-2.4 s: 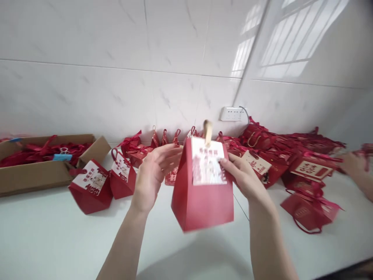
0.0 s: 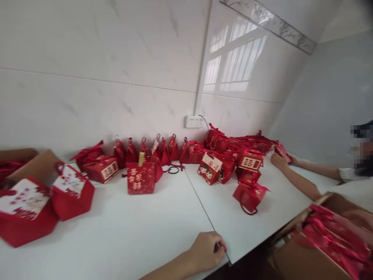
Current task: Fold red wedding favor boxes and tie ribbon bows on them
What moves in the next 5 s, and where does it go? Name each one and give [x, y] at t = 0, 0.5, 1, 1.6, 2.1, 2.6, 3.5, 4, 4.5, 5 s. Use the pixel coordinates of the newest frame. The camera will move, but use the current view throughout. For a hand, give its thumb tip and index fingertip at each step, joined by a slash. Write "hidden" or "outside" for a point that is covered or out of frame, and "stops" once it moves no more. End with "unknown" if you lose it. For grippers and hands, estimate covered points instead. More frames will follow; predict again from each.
red favor box with ribbon bow and cord handles: [249, 194] [248, 197] [185, 208] [133, 215] [139, 217] [139, 217] [143, 224] [142, 224] [143, 223] [143, 214]
left hand: [220, 250]/[227, 253] [196, 258]/[205, 257] [141, 202]/[152, 205] [106, 199]/[115, 201] [113, 201]/[125, 193] [121, 199]/[125, 197] [133, 209]/[135, 206] [128, 206]/[122, 218] [129, 210]/[120, 227] [127, 207]/[123, 217]

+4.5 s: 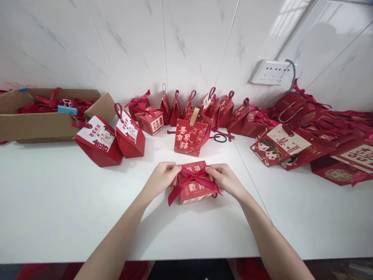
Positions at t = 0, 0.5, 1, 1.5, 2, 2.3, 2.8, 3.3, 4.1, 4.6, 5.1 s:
red favor box with ribbon bow and cord handles: [195, 183] [194, 174] [193, 172] [191, 174] [195, 176] [198, 175] [197, 172] [213, 182] hidden outside hidden
left hand: [181, 167]/[173, 179] [179, 163]/[175, 171] [177, 163]/[176, 170] [184, 164]/[178, 172] [185, 163]/[179, 171] [184, 164]/[179, 173] [180, 163]/[178, 173] [211, 200]/[206, 203] [293, 212]/[289, 207] [281, 211]/[281, 213] [273, 219]/[280, 222]
right hand: [203, 167]/[213, 180] [207, 163]/[212, 176] [209, 161]/[213, 174] [192, 169]/[187, 169] [206, 178]/[200, 181] [214, 156]/[221, 171] [211, 158]/[213, 167] [208, 194]/[233, 164] unknown

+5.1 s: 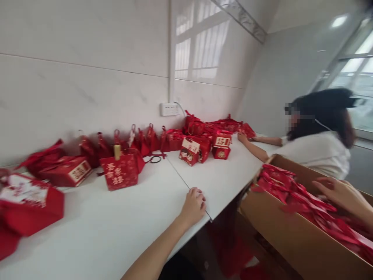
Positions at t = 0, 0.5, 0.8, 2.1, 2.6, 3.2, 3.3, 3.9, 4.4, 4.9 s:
cartoon couple favor box with cream flap: [189, 152] [189, 152] [183, 156] [123, 196] [123, 197] [119, 191] [116, 192] [113, 193] [125, 198] [128, 197]
left hand: [201, 203]/[205, 202] [163, 209]/[168, 206] [137, 205]/[143, 199] [98, 161]/[99, 171] [99, 162]/[99, 171] [98, 165]/[95, 174] [99, 167]/[96, 175] [92, 166]/[95, 166] [96, 168]/[103, 157] [100, 170]/[106, 155]
right hand: [304, 174]/[310, 181] [198, 155]/[200, 151] [185, 149]/[186, 151] [114, 169]/[105, 157] [114, 169]/[109, 166] [100, 183]/[107, 165] [94, 204]/[102, 180] [115, 167]/[112, 167] [116, 161]/[113, 148] [118, 160]/[119, 146]

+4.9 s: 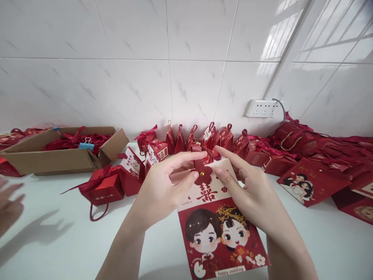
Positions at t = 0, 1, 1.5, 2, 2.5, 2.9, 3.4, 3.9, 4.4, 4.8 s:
cartoon couple favor box with cream flap: [217, 222] [218, 221] [216, 225] [213, 213] [212, 204] [219, 169] [225, 162] [218, 166] [212, 201] [213, 222]
left hand: [197, 173]/[205, 155] [198, 160]/[197, 151] [192, 154]/[190, 159] [203, 161]/[198, 171] [197, 155]/[195, 164] [197, 159]/[196, 145] [214, 178]/[206, 149] [169, 142]/[195, 144] [189, 149]/[189, 151] [197, 158]/[195, 155]
right hand: [217, 167]/[214, 145] [216, 169]/[212, 148] [212, 173]/[206, 151] [213, 166]/[209, 149] [211, 169]/[210, 172] [237, 141]/[229, 140] [235, 137]/[224, 143] [228, 142]/[213, 151] [216, 172]/[206, 173] [219, 192]/[207, 185]

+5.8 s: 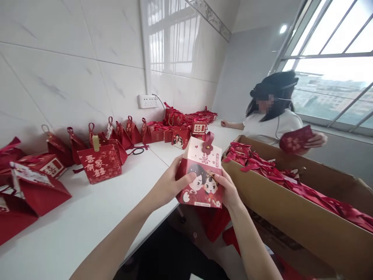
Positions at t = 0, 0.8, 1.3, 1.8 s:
cartoon couple favor box with cream flap: [202, 175] [271, 201] outside [331, 173]
left hand: [195, 172]/[190, 155] [266, 193]/[269, 186] [253, 178]/[259, 174] [249, 180]/[254, 183]
right hand: [213, 174]/[208, 163] [289, 207]/[269, 194] outside [326, 169]/[333, 174]

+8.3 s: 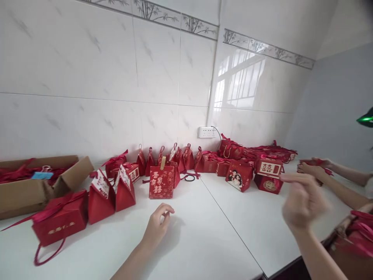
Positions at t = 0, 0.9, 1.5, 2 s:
red favor box with white-gowned bride and groom: [238, 177] [206, 188] [157, 215] [173, 216]
left hand: [168, 212]/[173, 214] [183, 192]/[182, 181] [160, 166]/[156, 171] [171, 174]/[169, 180]

